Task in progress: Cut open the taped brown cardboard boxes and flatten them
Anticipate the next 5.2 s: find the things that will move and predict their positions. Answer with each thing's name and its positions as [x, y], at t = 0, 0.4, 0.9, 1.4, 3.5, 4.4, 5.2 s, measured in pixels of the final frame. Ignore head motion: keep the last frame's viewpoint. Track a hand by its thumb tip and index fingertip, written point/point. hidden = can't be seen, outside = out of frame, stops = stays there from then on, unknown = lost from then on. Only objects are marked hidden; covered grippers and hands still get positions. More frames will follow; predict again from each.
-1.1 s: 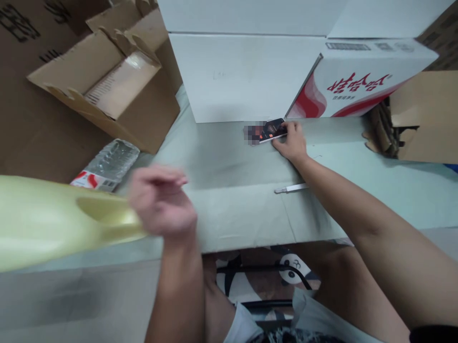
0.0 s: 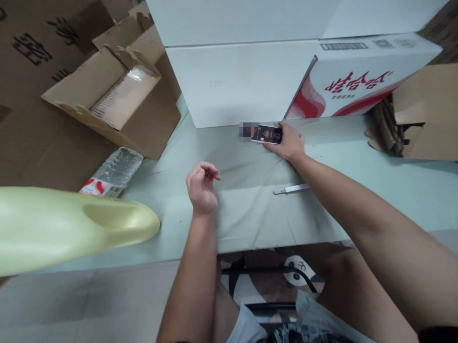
black smartphone: [263, 133] [262, 134] [262, 134] [264, 133] [342, 155] stops
slim silver utility knife: [291, 190] [291, 190] [291, 190] [291, 190] [329, 183] outside hidden
open brown cardboard box: [118, 103] [118, 103] [118, 103] [118, 103] hidden [297, 197] [429, 328]
right hand: [265, 144]/[276, 124] [268, 145]/[275, 126] [264, 145]/[273, 126] [266, 140]/[274, 125] [310, 183]/[302, 178] [370, 203]/[362, 188] outside/[449, 212]

